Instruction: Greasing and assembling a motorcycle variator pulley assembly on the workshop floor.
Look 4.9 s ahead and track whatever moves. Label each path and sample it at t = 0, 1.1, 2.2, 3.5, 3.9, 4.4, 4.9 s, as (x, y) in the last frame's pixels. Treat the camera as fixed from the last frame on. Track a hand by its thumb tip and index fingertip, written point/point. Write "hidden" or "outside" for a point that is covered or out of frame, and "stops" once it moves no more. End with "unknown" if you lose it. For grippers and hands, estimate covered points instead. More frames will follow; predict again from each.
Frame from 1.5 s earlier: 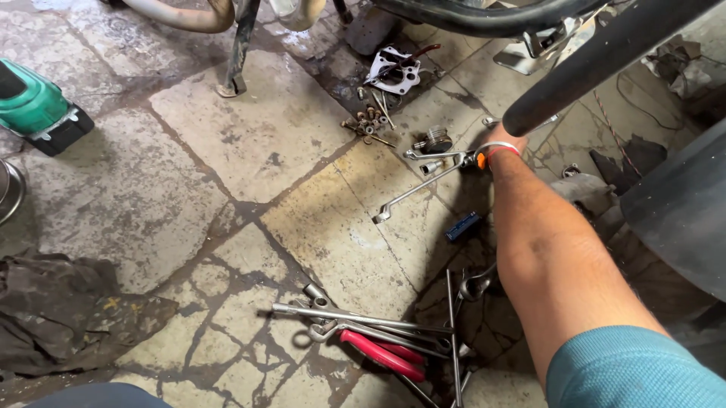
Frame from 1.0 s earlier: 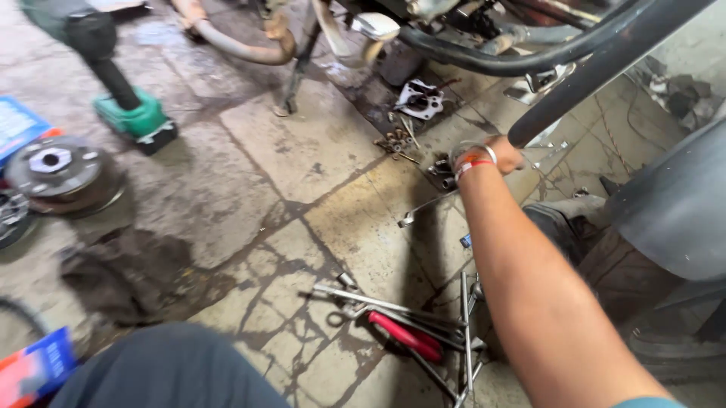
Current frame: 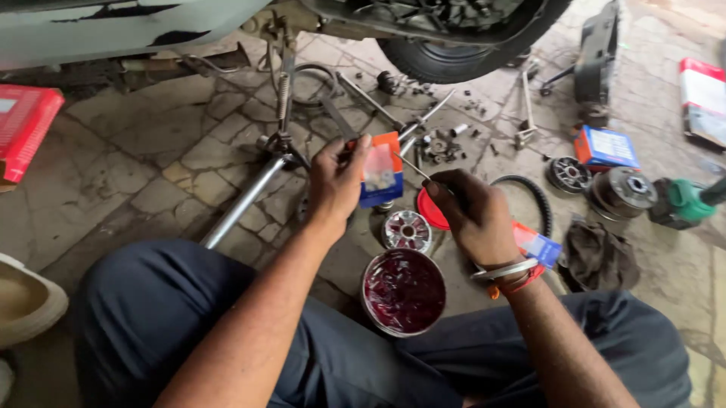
green-handled screwdriver: (429, 179) (352, 177) (398, 158) (375, 185) (426, 175) (401, 167) (411, 176)
orange and blue roller packet: (380, 170) (338, 176) (362, 182) (353, 181) (362, 170) (362, 142) (363, 146)
left hand: (366, 139)/(368, 160) (330, 146)/(319, 161) (359, 146)/(358, 157) (350, 146)/(347, 161) (345, 140)/(341, 149) (339, 122)/(345, 119) (317, 146)/(343, 137)
right hand: (433, 190)/(433, 182) (363, 197)/(367, 183) (372, 167)/(397, 147) (351, 196)/(381, 177) (398, 171)/(418, 151) (406, 130)/(387, 153) (366, 183)/(375, 117)

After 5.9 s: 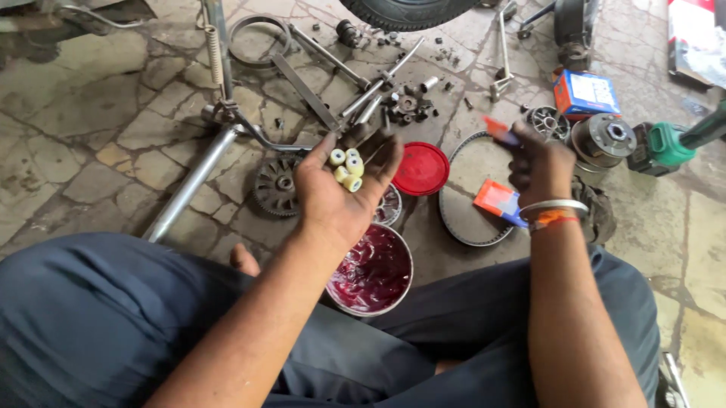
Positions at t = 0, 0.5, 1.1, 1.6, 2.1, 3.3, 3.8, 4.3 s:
orange and blue roller packet: (501, 133) (490, 160) stops
greased silver variator pulley: (385, 204) (385, 204) (385, 204) (385, 204) (378, 207) (361, 163) (361, 163) (368, 169)
cream roller weight: hidden hidden hidden (410, 176) hidden hidden (420, 156) (391, 169)
left hand: (330, 133)/(360, 128) (313, 131)/(355, 121) (343, 126)/(379, 129) (312, 138)/(318, 155) (332, 160)/(346, 169) (321, 108)/(373, 129) (322, 112)/(369, 130) (336, 113)/(375, 128)
right hand: (519, 124)/(518, 137) (518, 154)/(524, 152) (382, 172)/(384, 134) (407, 178)/(413, 162) (385, 236)/(388, 170) (472, 157)/(475, 118) (428, 151)/(430, 143) (400, 179)/(402, 150)

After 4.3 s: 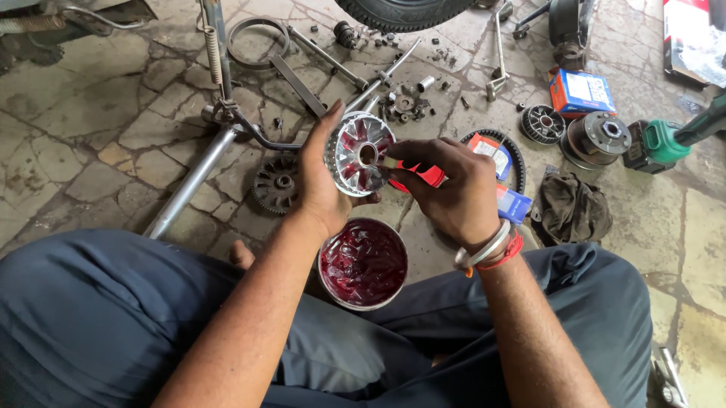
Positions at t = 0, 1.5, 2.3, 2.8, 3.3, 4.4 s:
greased silver variator pulley: (363, 154) (369, 158) (345, 148) (361, 161) (386, 175) (391, 180)
cream roller weight: (389, 163) (388, 166) (363, 145) (379, 162) hidden (396, 183)
cream roller weight: hidden hidden hidden (420, 151) (402, 163) (398, 168)
left hand: (334, 107)/(374, 123) (341, 110)/(378, 130) (293, 114)/(359, 113) (322, 113)/(382, 129) (359, 119)/(404, 147) (358, 119)/(404, 147)
right hand: (398, 173)/(400, 144) (404, 176)/(413, 150) (381, 178)/(394, 148) (425, 166)/(456, 132) (415, 167)/(430, 144) (408, 162)/(432, 142)

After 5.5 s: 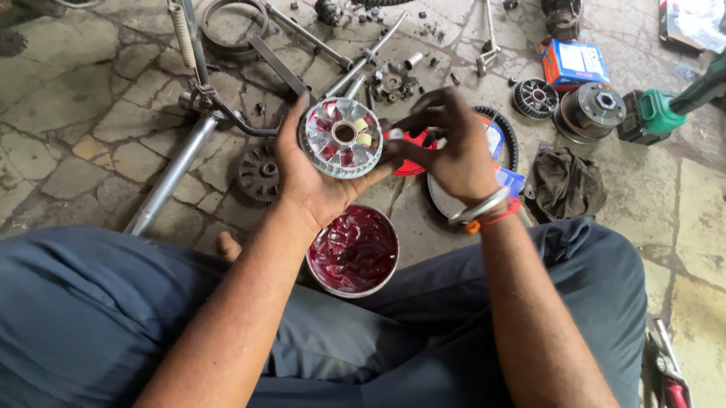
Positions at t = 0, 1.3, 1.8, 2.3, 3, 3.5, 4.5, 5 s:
greased silver variator pulley: (343, 137) (364, 153) (369, 155) (361, 150) (332, 132) (334, 129) (338, 137) (342, 140)
cream roller weight: (365, 139) hidden hidden (381, 158) (355, 133) (355, 129) hidden hidden
cream roller weight: (360, 125) hidden (388, 151) (380, 143) (349, 119) (348, 115) (356, 125) (361, 127)
cream roller weight: (395, 134) (368, 123) (369, 129) (360, 129) (326, 112) (324, 109) (334, 118) (339, 120)
left hand: (298, 94)/(365, 104) (344, 99)/(384, 123) (347, 101)/(391, 132) (336, 100)/(392, 129) (288, 95)/(347, 98) (284, 96)/(344, 100) (297, 99)/(349, 105) (303, 101)/(351, 107)
right hand: (394, 152)/(416, 112) (373, 136)/(380, 115) (385, 126)/(382, 116) (390, 113)/(417, 79) (362, 168)/(380, 125) (367, 152)/(386, 128) (349, 164)/(352, 148) (352, 164)/(357, 150)

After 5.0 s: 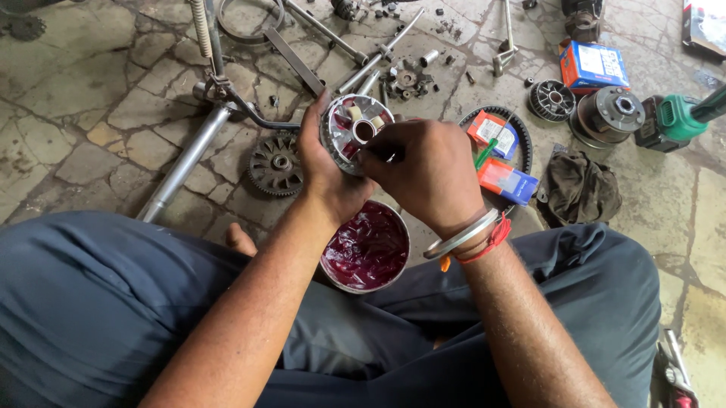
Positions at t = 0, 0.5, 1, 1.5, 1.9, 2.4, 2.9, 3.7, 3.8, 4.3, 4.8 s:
greased silver variator pulley: (357, 134) (346, 126) (347, 123) (348, 127) (365, 139) (363, 140) (370, 141) (344, 128) (348, 131) (350, 130) (358, 129)
cream roller weight: (377, 121) (362, 112) (362, 109) (362, 112) hidden hidden hidden (360, 113) (364, 115) (365, 114) (374, 115)
cream roller weight: (355, 113) (338, 105) (338, 102) (339, 106) (366, 118) hidden hidden (335, 108) (339, 110) (340, 109) (351, 108)
cream roller weight: hidden (351, 143) (354, 142) (355, 145) (371, 160) (372, 160) (373, 161) (353, 147) (356, 149) (359, 148) (365, 151)
cream roller weight: hidden hidden hidden (394, 135) (367, 144) (357, 153) (358, 153) (335, 145) (338, 146) (341, 146) (349, 147)
left hand: (319, 93)/(367, 101) (302, 87)/(354, 88) (300, 90)/(356, 87) (301, 92)/(359, 90) (331, 92)/(389, 110) (332, 94)/(381, 114) (337, 93)/(385, 108) (297, 95)/(366, 88) (300, 98)/(364, 93) (303, 99)/(361, 94) (314, 89)/(381, 98)
right hand: (367, 159)/(372, 145) (387, 178)/(362, 153) (393, 147)/(402, 106) (391, 141)/(406, 109) (378, 149)/(378, 128) (366, 157)/(364, 141) (365, 138)/(375, 121) (387, 161)/(409, 114) (379, 164)/(403, 109) (368, 165)/(397, 111) (406, 114)/(436, 83)

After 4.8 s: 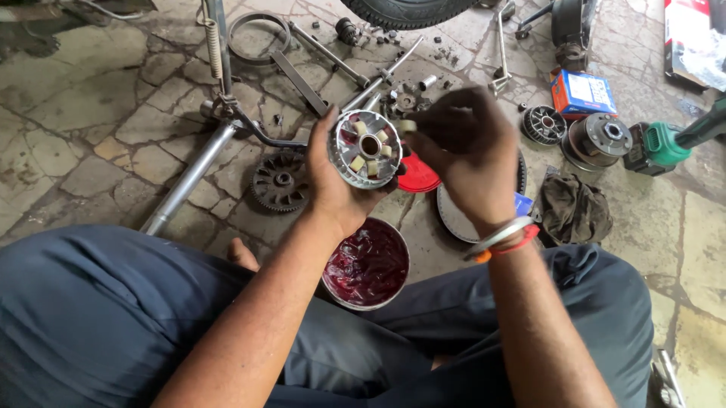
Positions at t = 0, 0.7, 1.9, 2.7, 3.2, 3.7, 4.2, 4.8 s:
greased silver variator pulley: (366, 148) (374, 158) (379, 162) (362, 152) (359, 178) (374, 205) stops
cream roller weight: (372, 169) (383, 179) (385, 184) (368, 169) hidden hidden hidden hidden
cream roller weight: (357, 164) (369, 174) (373, 178) (354, 165) hidden hidden hidden hidden
cream roller weight: (407, 127) (370, 136) (376, 147) (343, 142) hidden hidden hidden hidden
left hand: (327, 110)/(389, 120) (348, 115)/(380, 131) (357, 119)/(385, 133) (324, 118)/(369, 122) (333, 154)/(346, 159) (366, 174)/(372, 189) (360, 173)/(353, 188) (352, 166)/(339, 193)
right hand: (413, 135)/(441, 109) (370, 146)/(404, 118) (376, 144)/(406, 130) (448, 137)/(461, 133) (472, 170)/(476, 175) (443, 179)/(447, 187) (472, 211)/(478, 208) (498, 258)/(519, 253)

